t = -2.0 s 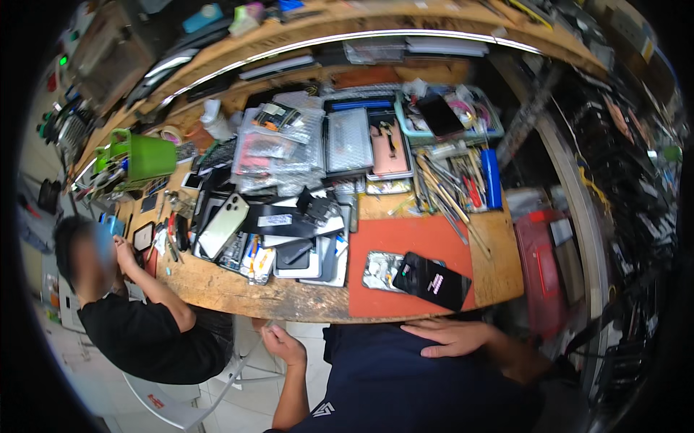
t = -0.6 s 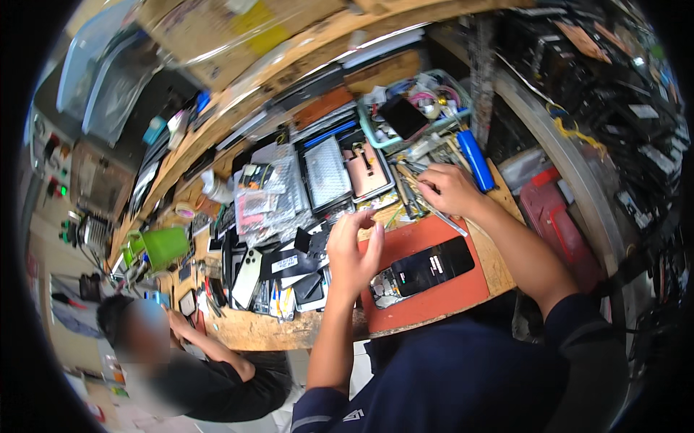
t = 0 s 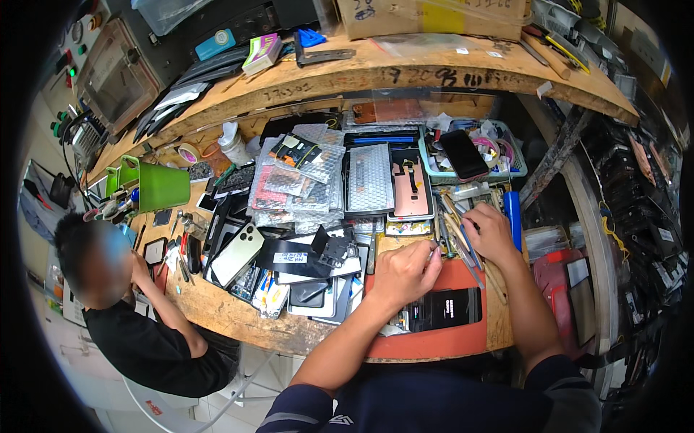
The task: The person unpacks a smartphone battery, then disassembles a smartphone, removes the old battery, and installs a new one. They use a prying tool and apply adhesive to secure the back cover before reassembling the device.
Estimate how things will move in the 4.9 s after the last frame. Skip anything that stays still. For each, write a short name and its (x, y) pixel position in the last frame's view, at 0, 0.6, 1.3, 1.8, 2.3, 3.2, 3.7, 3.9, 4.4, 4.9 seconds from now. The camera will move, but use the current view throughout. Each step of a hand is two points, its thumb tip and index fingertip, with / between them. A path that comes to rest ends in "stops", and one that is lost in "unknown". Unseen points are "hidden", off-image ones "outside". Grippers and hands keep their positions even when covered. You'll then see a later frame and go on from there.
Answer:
bubble wrap sleeve: (370, 179) (370, 179) (365, 155) (405, 192) (381, 227) (337, 220) (290, 218) (338, 217) (361, 225) (363, 223)
phone display panel with orange flex cable: (370, 179) (370, 179) (365, 155) (407, 194) (384, 231) (399, 247) (411, 232) (420, 222) stops
left hand: (438, 251)/(431, 251) (374, 201)/(367, 199) (357, 172)/(352, 148) (409, 214)/(399, 191) (337, 230)/(372, 176) (282, 219)/(318, 175) (247, 224)/(266, 182) (331, 208)/(338, 179) (398, 227)/(389, 199) (398, 227)/(388, 198)
right hand: (466, 221)/(467, 220) (464, 220)/(466, 218) (462, 219)/(463, 217) (440, 238)/(431, 231) (431, 263)/(418, 267) (436, 265)/(428, 259) (453, 255)/(441, 243) (461, 247)/(451, 236) (465, 244)/(455, 234) (494, 227)/(444, 236)

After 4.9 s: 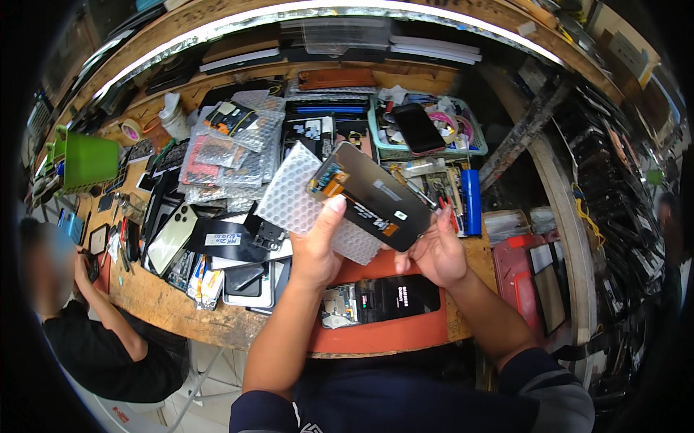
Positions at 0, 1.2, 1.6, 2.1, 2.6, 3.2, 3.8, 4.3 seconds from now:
bubble wrap sleeve: (298, 198) (300, 200) (301, 196) (327, 205) (296, 204) (361, 212) (308, 184) (341, 193)
phone display panel with orange flex cable: (371, 197) (373, 200) (374, 207) (356, 202) (350, 205) (396, 204) (429, 206) (450, 200)
left hand: (339, 203)/(329, 171) (336, 199)/(328, 171) (335, 200)/(332, 177) (326, 191)/(330, 170) (323, 199)/(348, 181) (368, 209)/(368, 188) (279, 180)/(291, 168) (325, 191)/(323, 178)
right hand: (451, 207)/(394, 216) (444, 201)/(387, 211) (442, 207)/(382, 230) (399, 261)/(382, 222) (373, 254)/(410, 202) (395, 242)/(398, 204) (427, 197)/(420, 188) (451, 189)/(454, 175)

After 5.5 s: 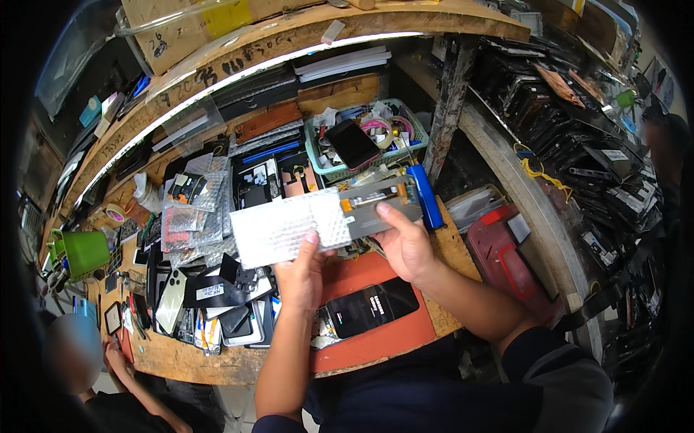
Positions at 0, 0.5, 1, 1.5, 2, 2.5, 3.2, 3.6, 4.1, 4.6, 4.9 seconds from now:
bubble wrap sleeve: (290, 227) (276, 217) (261, 243) (260, 242) (253, 231) (254, 238) (279, 229) (312, 219) (342, 200) (331, 215) (328, 211)
phone display panel with orange flex cable: (371, 208) (357, 221) (325, 258) (326, 261) (316, 261) (316, 264) (301, 246) (313, 225) (340, 204) (330, 219) (327, 215)
left hand: (309, 233)/(300, 216) (285, 227)/(289, 217) (247, 247)/(261, 202) (231, 246)/(258, 203) (233, 245)/(264, 198) (218, 243)/(255, 197) (288, 240)/(303, 200) (336, 249)/(338, 204) (176, 228)/(170, 224) (173, 218)/(167, 225) (175, 233)/(174, 234)
right hand: (387, 203)/(375, 197) (375, 209)/(367, 202) (352, 246)/(349, 257) (344, 249)/(345, 259) (342, 272)/(338, 271) (341, 271)/(333, 266) (343, 267)/(334, 245) (354, 256)/(342, 240) (363, 220)/(353, 220) (352, 234)/(345, 234) (350, 237)/(344, 235)

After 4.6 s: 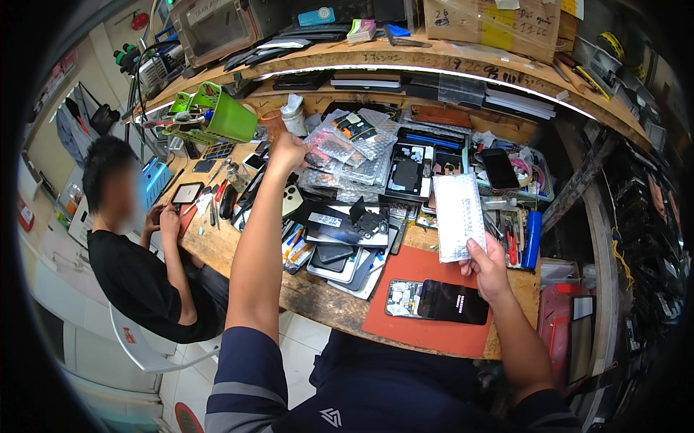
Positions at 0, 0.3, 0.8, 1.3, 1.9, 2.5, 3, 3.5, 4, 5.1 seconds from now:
bubble wrap sleeve: (459, 216) (458, 212) (332, 146) (312, 129) (312, 134) (319, 138) (329, 149) (336, 154) stops
phone display panel with orange flex cable: (459, 219) (458, 214) (331, 146) (311, 129) (312, 134) (320, 138) (330, 149) hidden hidden hidden
bubble-wrapped black and orange phone part: (359, 130) (359, 130) (359, 130) (359, 130) (359, 130) (354, 124) (340, 128) (349, 137) stops
left hand: (313, 146)/(302, 148) (322, 157)/(318, 158) (313, 156)/(312, 147) (296, 128)/(285, 126) (296, 135)/(287, 131) (305, 147)/(299, 137) (307, 138)/(306, 130) (287, 270)/(288, 263) (276, 286)/(277, 280) (274, 274)/(273, 267)
right hand: (470, 239)/(462, 237) (468, 240)/(460, 237) (448, 258)/(445, 242) (440, 266)/(436, 257) (418, 225)/(416, 205) (349, 163)/(344, 121) (353, 168)/(344, 138) (453, 189)/(444, 160) (497, 230)/(493, 223) (480, 244)/(475, 239)

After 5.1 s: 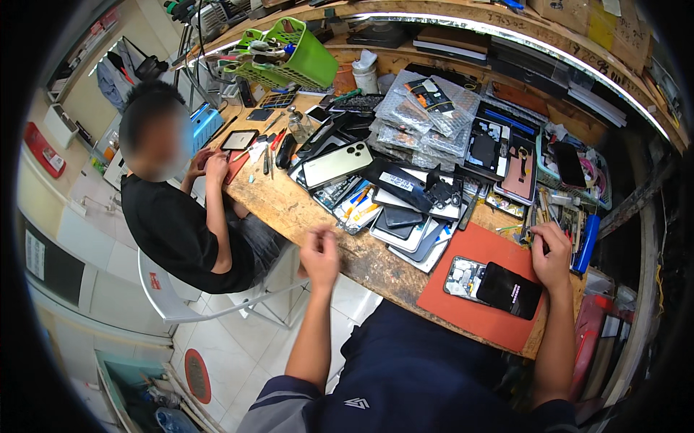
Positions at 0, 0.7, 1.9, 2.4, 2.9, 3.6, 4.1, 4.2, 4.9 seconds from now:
pale green triple-camera phone: (336, 165) (336, 165) (344, 168) (324, 149) (347, 176) stops
left hand: (326, 232)/(326, 225) (328, 206)/(323, 205) (340, 190)/(325, 167) (324, 181)/(307, 151) (344, 192)/(333, 173) (319, 185)/(313, 167) (316, 168)/(306, 155) (314, 156)/(304, 152) (310, 173)/(307, 171)

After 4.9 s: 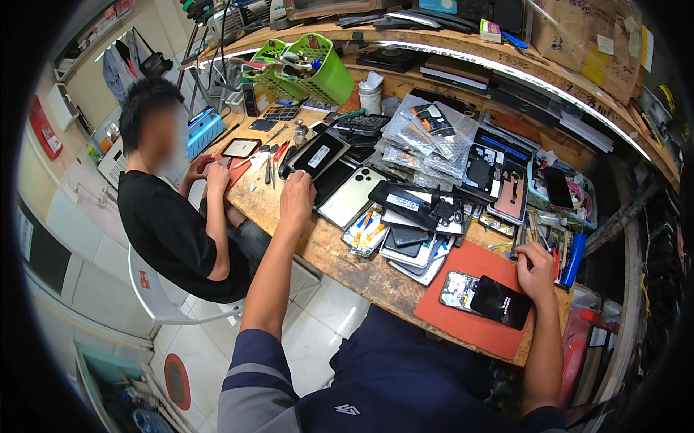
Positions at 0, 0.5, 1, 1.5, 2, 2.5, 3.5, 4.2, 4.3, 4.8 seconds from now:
dark green phone with white handwritten label: (318, 156) (317, 165) (321, 172) (305, 142) (301, 140) (305, 145) (306, 149) (426, 202) (471, 230) (519, 219)
left hand: (311, 187)/(308, 184) (311, 193)/(307, 190) (315, 180)/(308, 173) (324, 185)/(312, 168) (313, 157)/(305, 150) (286, 128)/(309, 133) (314, 152)/(308, 142) (400, 212)/(431, 170) (442, 232)/(487, 206) (479, 173)/(524, 184)
right hand: (524, 255)/(520, 251) (522, 255)/(519, 252) (521, 256)/(517, 252) (522, 255)/(519, 251) (522, 254)/(519, 249) (522, 255)/(518, 250) (520, 254)/(517, 251) (507, 257)/(500, 247) (507, 260)/(494, 245) (516, 255)/(508, 245)

